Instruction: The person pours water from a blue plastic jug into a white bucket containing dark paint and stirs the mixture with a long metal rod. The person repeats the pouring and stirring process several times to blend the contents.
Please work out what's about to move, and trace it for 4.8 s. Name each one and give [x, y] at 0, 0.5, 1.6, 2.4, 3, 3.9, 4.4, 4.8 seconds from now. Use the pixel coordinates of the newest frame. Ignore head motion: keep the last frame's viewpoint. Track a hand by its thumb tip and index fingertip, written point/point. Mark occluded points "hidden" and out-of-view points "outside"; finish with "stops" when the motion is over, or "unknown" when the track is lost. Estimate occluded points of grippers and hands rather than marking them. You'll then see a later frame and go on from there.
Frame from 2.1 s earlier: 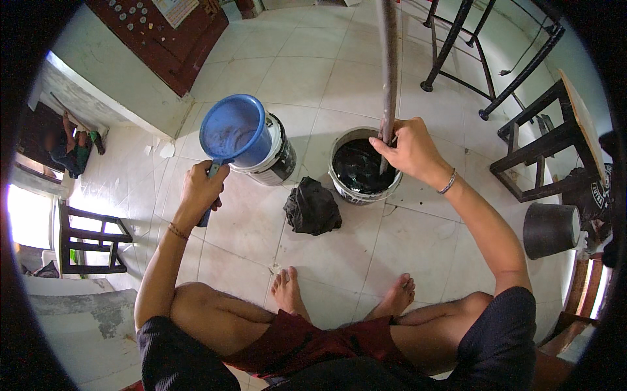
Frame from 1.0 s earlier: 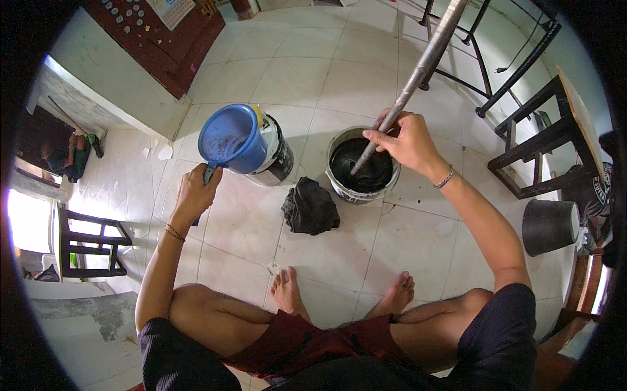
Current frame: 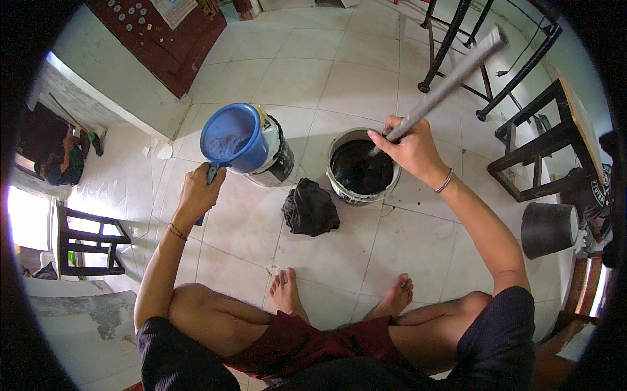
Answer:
long metal stirring rod: [431, 101] [436, 114] [406, 87] [438, 113] [415, 94] [447, 120] stops
right hand: [372, 134]/[392, 139] [369, 130]/[390, 141] [374, 134]/[392, 143] [376, 129]/[390, 138] [379, 132]/[394, 139] [385, 128]/[404, 139] stops

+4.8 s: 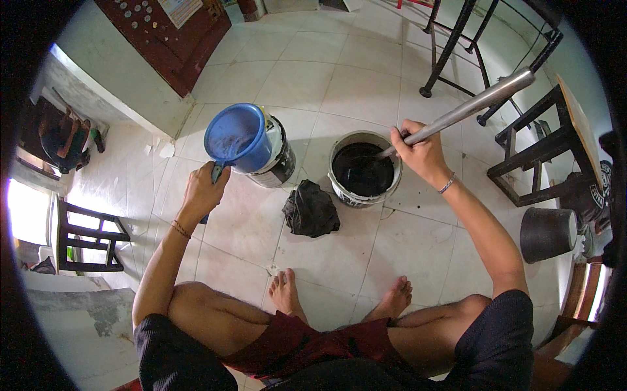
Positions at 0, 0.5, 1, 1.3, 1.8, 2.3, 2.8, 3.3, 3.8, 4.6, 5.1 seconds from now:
long metal stirring rod: [449, 119] [446, 121] [440, 117] [433, 102] [432, 105] [440, 109] [438, 109] [440, 104] [442, 90] [467, 88] [469, 86]
right hand: [389, 131]/[404, 142] [384, 132]/[402, 143] [381, 134]/[399, 142] [383, 132]/[397, 147] [380, 132]/[391, 147] [380, 130]/[391, 144] [376, 130]/[389, 146] [378, 128]/[391, 141] [385, 114]/[401, 132] [424, 68]/[444, 100] [427, 65]/[443, 94]

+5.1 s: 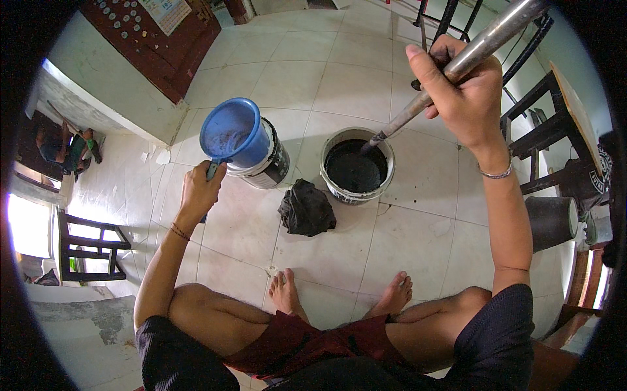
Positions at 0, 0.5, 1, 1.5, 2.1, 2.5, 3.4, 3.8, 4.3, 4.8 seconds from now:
blue plastic jug with handle: [234, 132] [234, 131] [233, 130] [234, 129] [235, 123] [248, 118] [295, 114] [299, 116] [311, 116] [320, 113]
long metal stirring rod: [453, 72] [454, 71] [454, 71] [455, 70] [454, 71] [451, 71] [409, 80] [404, 77] [396, 83] [391, 84]
left hand: [225, 163]/[218, 179] [225, 163]/[218, 178] [225, 162]/[219, 177] [225, 161]/[219, 176] [226, 158]/[219, 173] [238, 157]/[230, 168] [273, 152]/[260, 155] [284, 158]/[273, 148] [297, 161]/[288, 146] [302, 162]/[293, 147]
right hand: [407, 54]/[427, 83] [411, 50]/[431, 81] [412, 49]/[432, 81] [411, 49]/[432, 81] [409, 51]/[428, 79] [406, 52]/[425, 82] [373, 97]/[395, 102] [370, 104]/[389, 105] [364, 116]/[382, 114] [359, 120]/[378, 117]

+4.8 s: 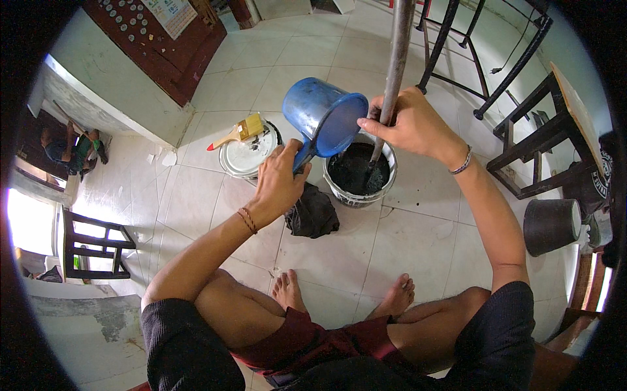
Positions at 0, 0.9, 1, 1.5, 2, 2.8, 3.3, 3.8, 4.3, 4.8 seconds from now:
blue plastic jug with handle: [323, 117] [298, 107] [292, 107] [281, 107] [263, 114] [256, 115] [257, 116] [257, 117] [261, 118] [263, 118]
long metal stirring rod: [392, 88] [402, 93] [383, 86] [410, 103] [420, 108] [394, 92] [393, 91] [400, 89] stops
left hand: [306, 164]/[297, 150] [282, 148]/[273, 144] [277, 148]/[268, 144] [265, 149]/[258, 149] [248, 153]/[244, 157] [242, 154]/[240, 163] [243, 156]/[241, 163] stops
right hand: [361, 124]/[379, 121] [360, 141]/[370, 135] [365, 139]/[376, 133] [360, 137]/[374, 135] [361, 135]/[378, 135] [363, 141]/[379, 145] [365, 140]/[380, 144] [367, 135]/[383, 140] [366, 138]/[383, 144] [372, 132]/[385, 139]

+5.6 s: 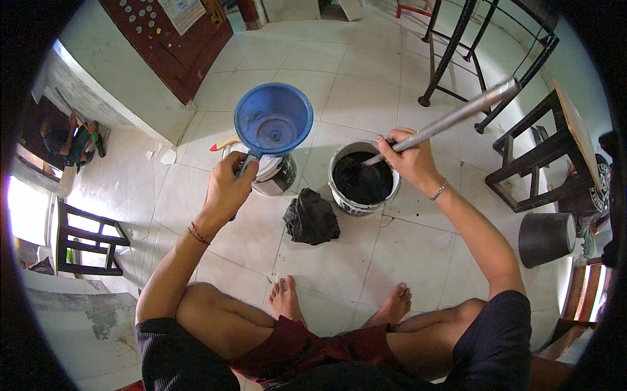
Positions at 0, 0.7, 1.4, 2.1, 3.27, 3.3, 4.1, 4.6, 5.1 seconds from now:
long metal stirring rod: [439, 125] [415, 100] [437, 123] [409, 112] [421, 112] [425, 114] [408, 101] stops

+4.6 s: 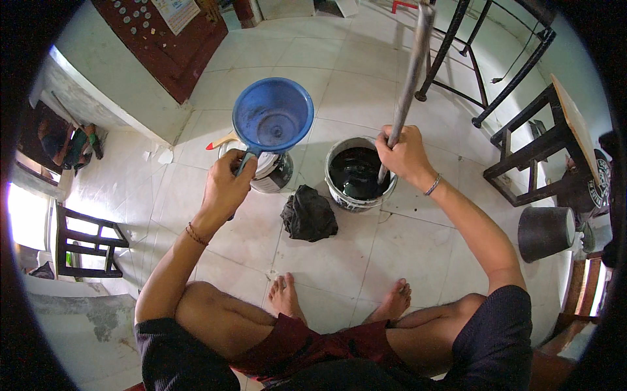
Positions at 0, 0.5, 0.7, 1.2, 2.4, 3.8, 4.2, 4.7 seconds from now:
long metal stirring rod: [406, 98] [409, 95] [432, 115] [437, 117] [425, 109] [423, 107] [419, 101] [427, 109]

